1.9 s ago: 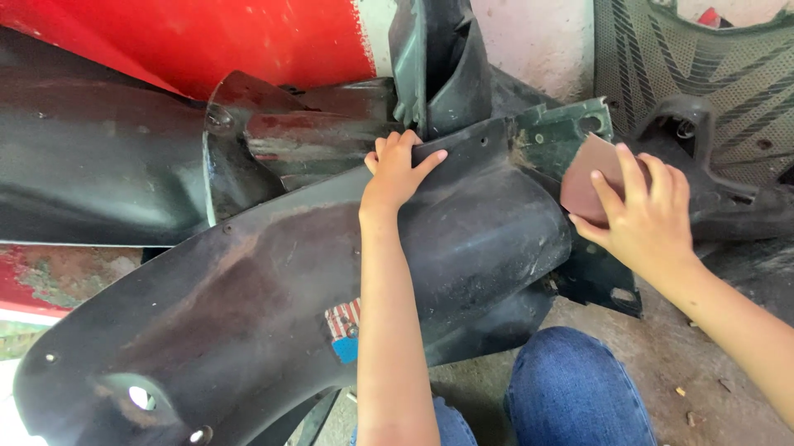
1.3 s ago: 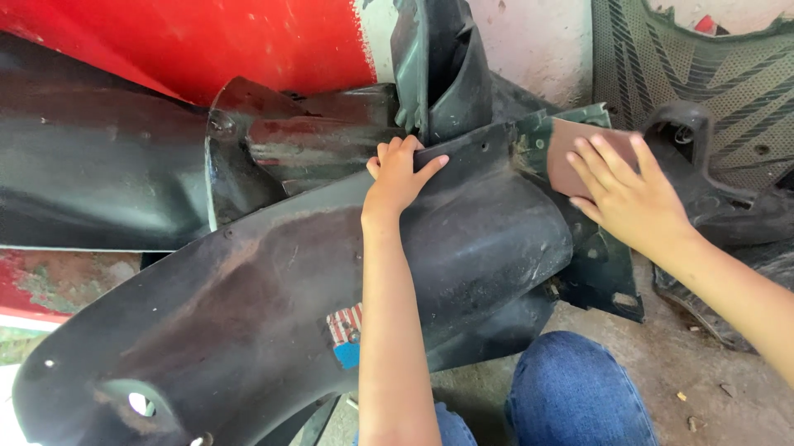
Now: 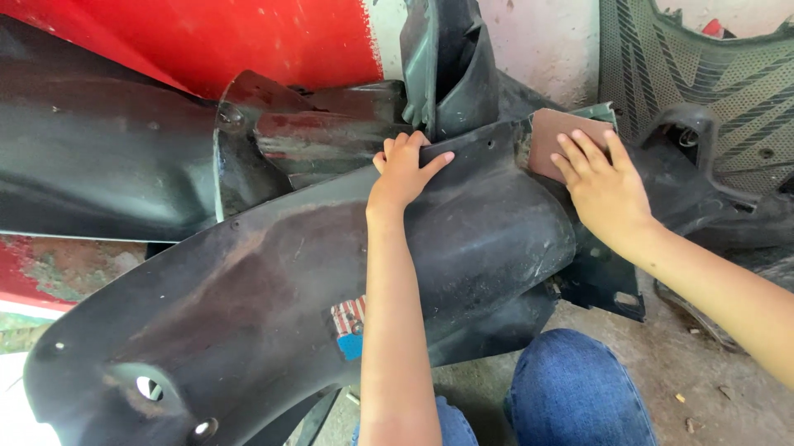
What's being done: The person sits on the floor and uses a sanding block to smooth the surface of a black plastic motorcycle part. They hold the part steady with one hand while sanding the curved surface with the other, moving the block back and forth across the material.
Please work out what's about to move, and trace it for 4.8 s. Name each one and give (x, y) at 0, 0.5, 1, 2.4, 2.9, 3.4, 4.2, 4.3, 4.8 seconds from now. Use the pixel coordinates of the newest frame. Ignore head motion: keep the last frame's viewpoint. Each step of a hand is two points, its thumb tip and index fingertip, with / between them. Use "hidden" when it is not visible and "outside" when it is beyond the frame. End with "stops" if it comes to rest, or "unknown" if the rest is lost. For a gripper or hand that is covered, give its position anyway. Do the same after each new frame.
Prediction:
reddish-brown sandpaper sheet: (568, 146) (564, 139) (573, 121) (542, 215) (522, 219) (509, 218) (485, 223) (510, 217) (518, 212)
right hand: (577, 184)/(557, 149) (564, 184)/(540, 141) (577, 162)/(548, 130) (524, 240)/(526, 208) (477, 257)/(501, 204) (466, 257)/(485, 206) (472, 243)/(470, 199) (493, 248)/(491, 204) (494, 239)/(496, 197)

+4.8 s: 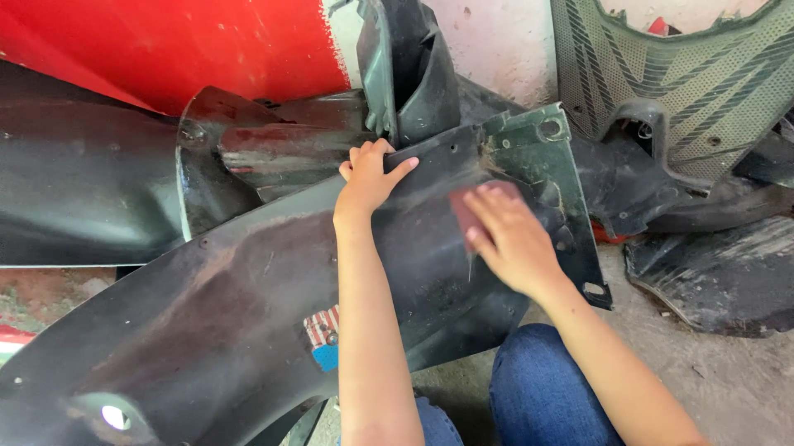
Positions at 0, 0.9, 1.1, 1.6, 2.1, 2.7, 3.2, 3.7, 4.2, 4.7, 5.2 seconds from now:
reddish-brown sandpaper sheet: (485, 212) (497, 229) (500, 217) (475, 225) (473, 229) (563, 235) (602, 170) (590, 206) (595, 206) (572, 190) (559, 168)
left hand: (415, 165)/(392, 159) (416, 163)/(393, 158) (416, 164)/(393, 159) (418, 164)/(394, 156) (416, 164)/(393, 157) (413, 166)/(391, 160) (415, 171)/(392, 160) (413, 169)/(392, 155) (414, 163)/(393, 142) (413, 167)/(392, 143) (414, 163)/(390, 154)
right hand: (464, 239)/(463, 199) (489, 268)/(485, 223) (493, 242)/(495, 201) (474, 268)/(474, 214) (475, 273)/(463, 223) (582, 246)/(557, 236) (592, 176)/(583, 165) (583, 235)/(563, 205) (572, 242)/(570, 207) (574, 215)/(563, 187) (551, 197)/(541, 165)

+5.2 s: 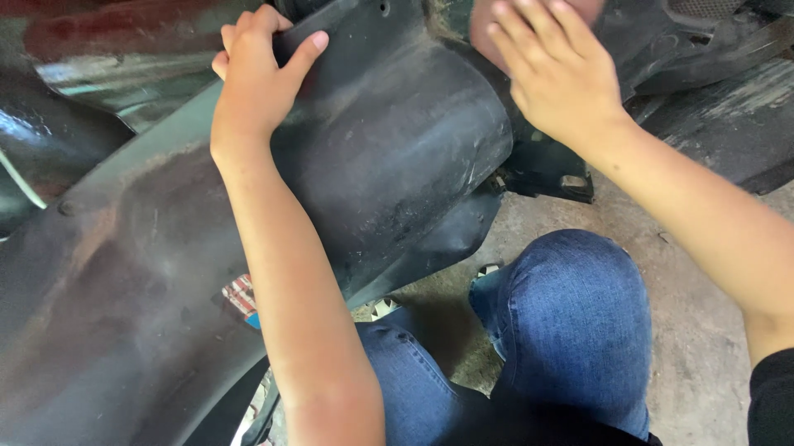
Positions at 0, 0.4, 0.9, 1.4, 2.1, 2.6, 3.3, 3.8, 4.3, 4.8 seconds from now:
reddish-brown sandpaper sheet: (531, 21) (546, 27) (540, 25) (487, 15) (475, 81) (490, 92) (601, 156) (542, 48) (570, 91) (570, 138)
left hand: (324, 41)/(288, 31) (322, 47)/(289, 43) (326, 50)/(294, 49) (325, 49)/(294, 46) (327, 56)/(296, 50) (322, 52)/(291, 47) (324, 48)/(295, 44) stops
right hand: (521, 69)/(505, 20) (536, 81)/(510, 38) (548, 96)/(509, 38) (479, 54)/(445, 24) (493, 118)/(457, 79) (514, 145)/(474, 95) (573, 127)/(577, 92) (543, 81)/(514, 64) (556, 146)/(546, 91) (553, 187)/(550, 139)

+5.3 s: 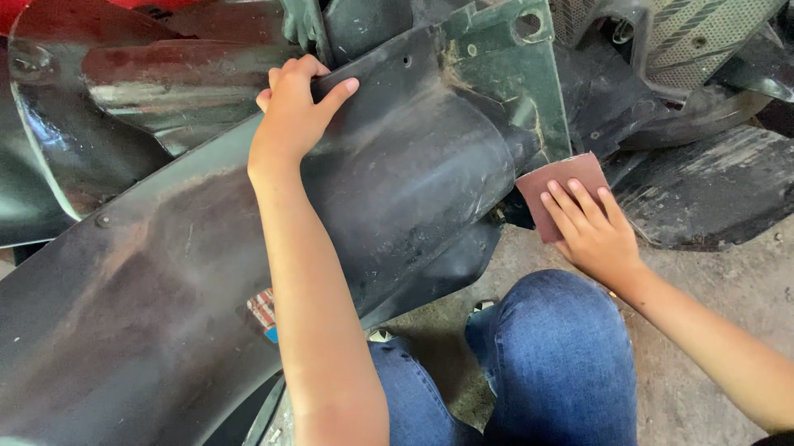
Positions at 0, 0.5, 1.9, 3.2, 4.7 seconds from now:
reddish-brown sandpaper sheet: (564, 195) (555, 152) (459, 191) (383, 178) (389, 234)
right hand: (558, 234)/(547, 193) (571, 150)/(579, 125) (459, 247)/(452, 198) (383, 240)/(367, 171) (405, 273)/(378, 249)

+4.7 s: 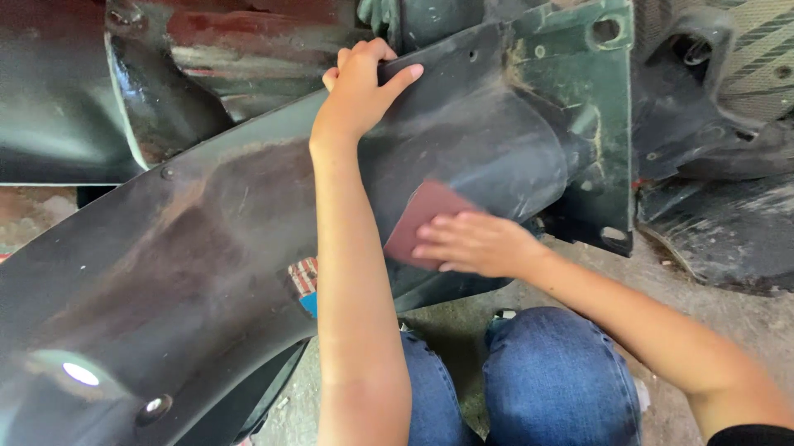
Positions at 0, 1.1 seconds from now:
reddish-brown sandpaper sheet: (432, 225) (542, 177)
right hand: (443, 266)/(421, 238) (506, 236)/(503, 209)

